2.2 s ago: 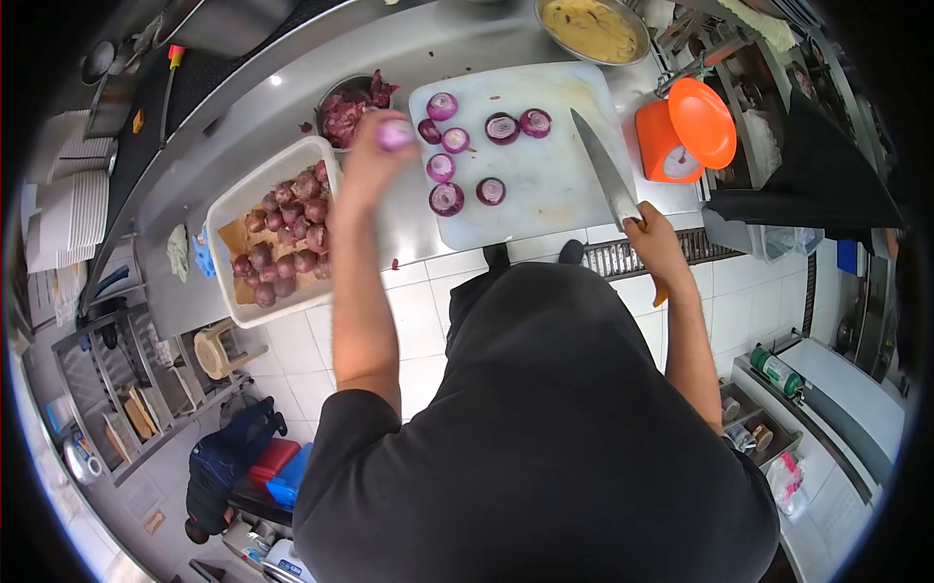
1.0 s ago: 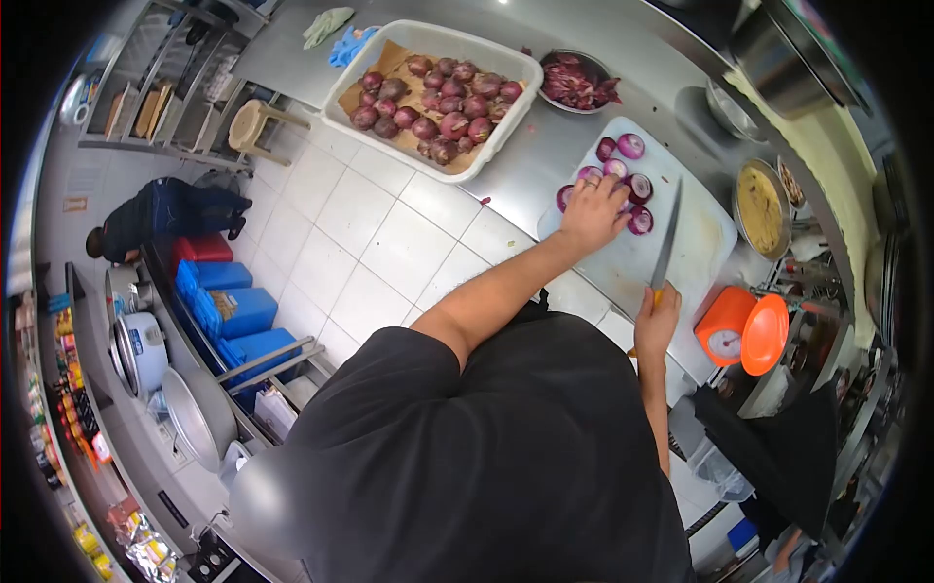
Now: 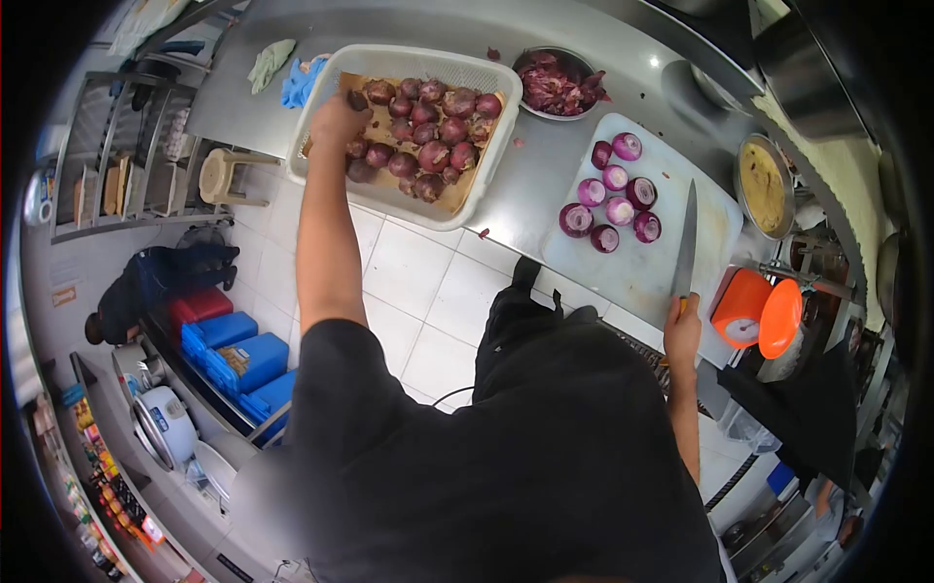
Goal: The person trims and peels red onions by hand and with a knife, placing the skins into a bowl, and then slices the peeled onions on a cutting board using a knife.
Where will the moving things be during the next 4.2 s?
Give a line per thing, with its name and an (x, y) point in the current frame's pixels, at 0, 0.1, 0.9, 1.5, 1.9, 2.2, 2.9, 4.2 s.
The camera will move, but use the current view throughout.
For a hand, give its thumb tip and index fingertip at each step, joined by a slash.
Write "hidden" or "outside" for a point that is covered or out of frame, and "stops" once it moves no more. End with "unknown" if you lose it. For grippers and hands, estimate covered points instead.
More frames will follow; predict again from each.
large knife with yellow handle: (686, 262) (686, 262) (700, 325) (693, 327) (692, 324) (691, 313) (689, 277) (686, 275)
red onion: (355, 101) (353, 97) (681, 300) (679, 297) (678, 295) (680, 295) (682, 294) (672, 288)
left hand: (368, 112)/(349, 90) (369, 111)/(348, 84) (679, 317)/(687, 281) (678, 317)/(680, 284) (677, 317)/(677, 290) (678, 317)/(678, 294) (679, 314)/(683, 290) (666, 309)/(673, 269)
right hand: (675, 298)/(687, 297) (675, 298)/(686, 297) (686, 370)/(696, 362) (683, 381)/(691, 372) (684, 387)/(690, 370) (684, 370)/(690, 356) (683, 331)/(684, 318) (680, 327)/(680, 311)

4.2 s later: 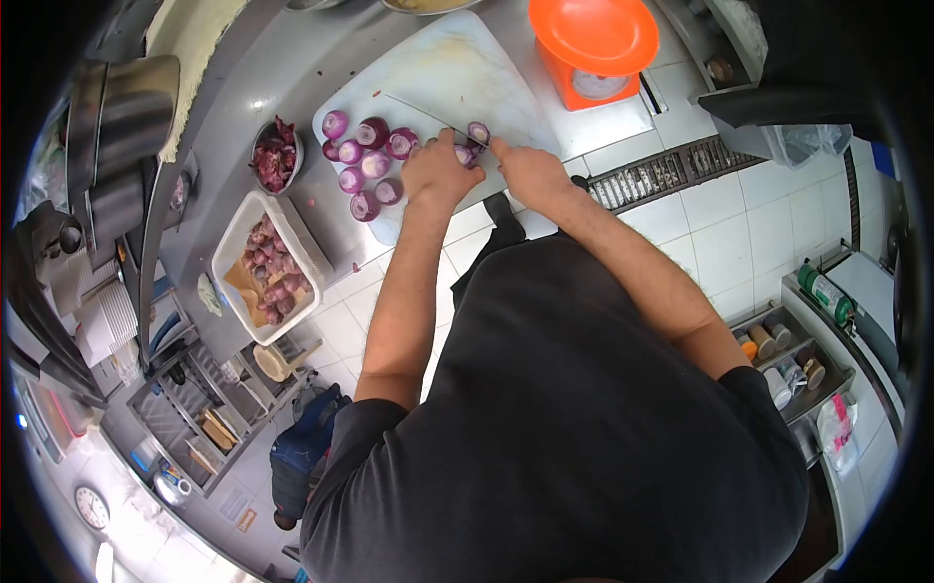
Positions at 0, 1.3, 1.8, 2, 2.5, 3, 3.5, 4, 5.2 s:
large knife with yellow handle: (455, 130) (485, 157) (484, 166) (479, 165) (453, 150) (442, 135) (463, 128) (459, 119) (451, 145)
red onion: (463, 152) (455, 163) (450, 161) (449, 160) (450, 159) (451, 163) (432, 160) (449, 164) (454, 181)
left hand: (477, 173)/(448, 139) (472, 175)/(441, 151) (467, 174)/(439, 152) (467, 175)/(440, 152) (466, 175)/(438, 149) (469, 177)/(440, 145) (454, 176)/(423, 140) (465, 192)/(453, 140) (473, 200)/(469, 153)
right hand: (513, 165)/(502, 152) (542, 202)/(551, 187) (533, 207)/(537, 190) (531, 206)/(533, 190) (510, 183)/(500, 171) (491, 175)/(487, 160) (495, 155)/(508, 150) (473, 174)/(488, 144) (481, 193)/(497, 176)

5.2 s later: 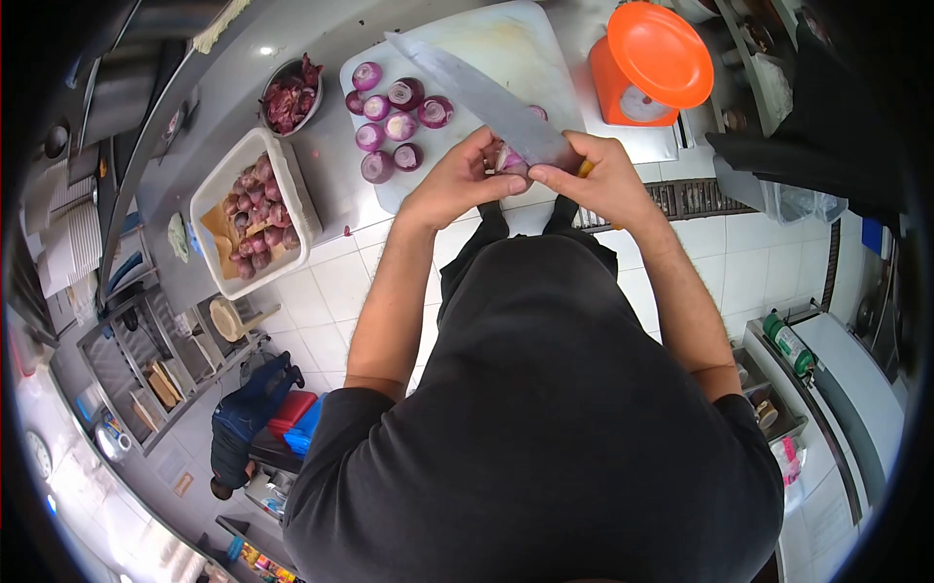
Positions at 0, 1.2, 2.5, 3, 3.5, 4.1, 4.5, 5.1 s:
large knife with yellow handle: (514, 122) (532, 105) (522, 91) (533, 77) (491, 95) (485, 96) (485, 102) (495, 102)
red onion: (508, 159) (500, 166) (432, 130) (457, 123) (470, 126) stops
left hand: (527, 182)/(526, 135) (487, 142)/(518, 143) (415, 126)/(443, 127) (439, 119)/(464, 125) (457, 114)/(477, 133) (460, 115)/(479, 137) (464, 114)/(487, 122) (453, 116)/(468, 118)
right hand: (534, 178)/(548, 166) (532, 161)/(545, 166) (516, 124)/(551, 121) (523, 118)/(569, 115) (489, 141)/(533, 133) (486, 144)/(521, 128) (492, 142)/(524, 129) (501, 144)/(539, 142)

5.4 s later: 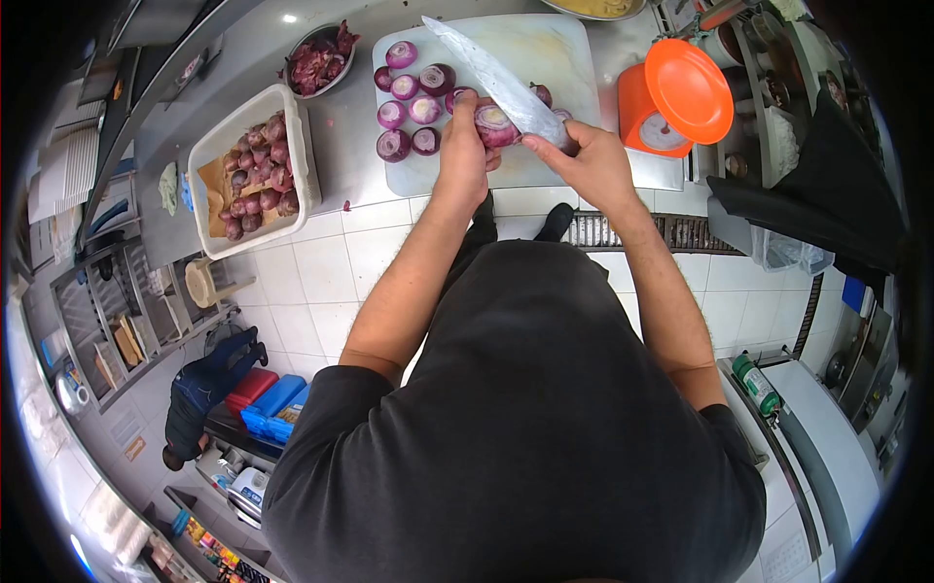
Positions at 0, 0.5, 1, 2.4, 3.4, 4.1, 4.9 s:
large knife with yellow handle: (522, 106) (518, 108) (528, 113) (528, 105) (558, 102) (574, 98) (577, 139)
red onion: (496, 125) (499, 131) (500, 130) (504, 135) (487, 136) (459, 153) (452, 150)
onion skins and trimmed ends: (544, 99) (544, 99) (544, 99) (544, 99) (544, 99) (544, 99) (565, 95)
left hand: (470, 96)/(497, 108) (473, 104)/(501, 110) (484, 106)/(502, 121) (494, 109)/(490, 114) (473, 121)/(486, 140) (465, 159)/(456, 138) (576, 115)/(547, 73)
right hand: (524, 147)/(558, 152) (521, 148)/(561, 145) (529, 157)/(561, 162) (526, 150)/(575, 159) (557, 144)/(575, 163) (587, 125)/(592, 129) (584, 174)/(586, 163)

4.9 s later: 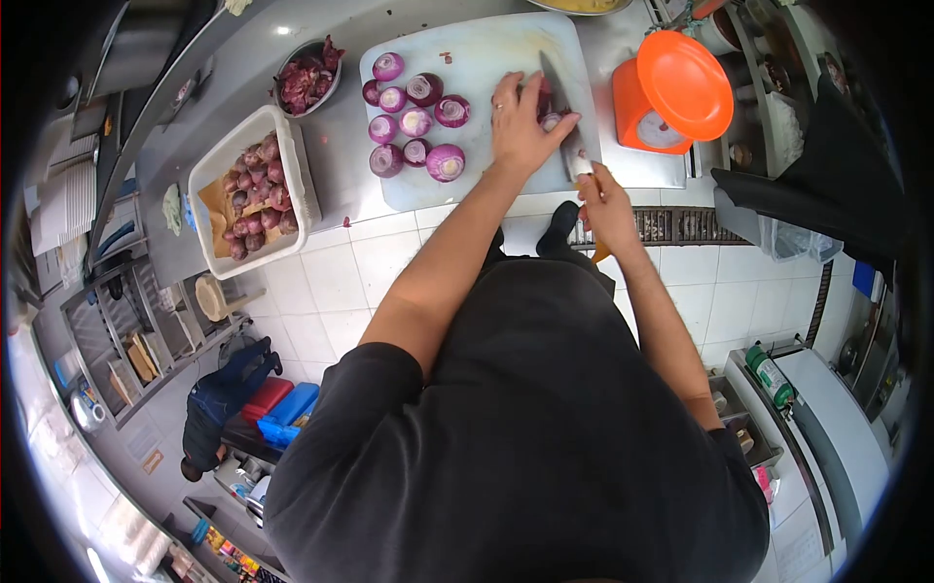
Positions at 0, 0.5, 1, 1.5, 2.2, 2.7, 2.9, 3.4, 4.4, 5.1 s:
large knife with yellow handle: (572, 143) (501, 152) (339, 100) (551, 142) (590, 170) (572, 170) (564, 160) (553, 138) (560, 140) (562, 140)
onion skins and trimmed ends: (547, 108) (448, 79) (263, 72) hidden hidden hidden hidden hidden hidden hidden
left hand: (570, 119)/(536, 77) (487, 98)/(488, 81) (296, 52)/(286, 58) (308, 54)/(288, 62) (448, 63)/(445, 60) (377, 37)/(377, 36) (290, 73)/(294, 71) (283, 151)/(276, 144) (249, 224)/(244, 222) (261, 176)/(252, 162)
right hand: (581, 179)/(583, 167) (502, 187)/(511, 162) (349, 128)/(357, 109) (559, 184)/(569, 165) (593, 212)/(598, 197) (579, 213)/(583, 201) (576, 206)/(579, 195) (566, 182)/(577, 177) (568, 181)/(584, 177) (574, 184)/(590, 181)

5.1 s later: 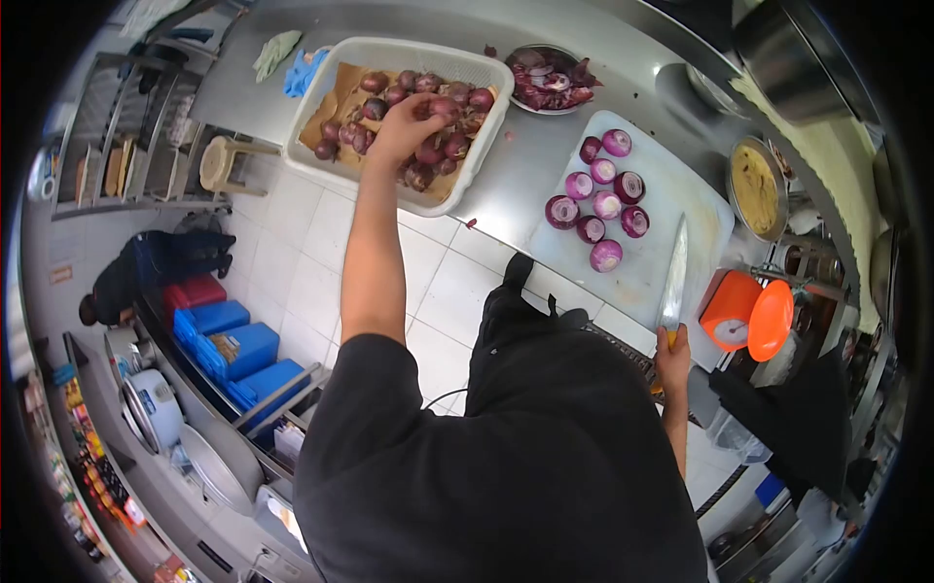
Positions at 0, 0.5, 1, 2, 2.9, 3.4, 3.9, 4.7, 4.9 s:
large knife with yellow handle: (673, 296) (672, 306) (703, 323) (686, 290) (686, 288) (685, 280) (682, 281) (687, 302) (684, 312)
unpeeled red onion: (442, 109) (664, 261) (677, 299) (673, 296) (662, 287) (661, 283) (664, 279) (659, 285) (657, 286)
left hand: (446, 117)/(443, 95) (659, 281)/(672, 248) (672, 315)/(680, 287) (668, 306)/(673, 285) (654, 301)/(666, 271) (700, 177)/(686, 149) (673, 294)/(680, 258) (663, 308)/(669, 275) (662, 307)/(667, 278)
right hand: (660, 331)/(669, 335) (662, 334)/(669, 336) (687, 365)/(696, 365) (674, 336)/(680, 331) (672, 322)/(679, 316) (668, 319)/(677, 316) (667, 317)/(677, 316) (673, 345)/(681, 342) (672, 360)/(678, 355)

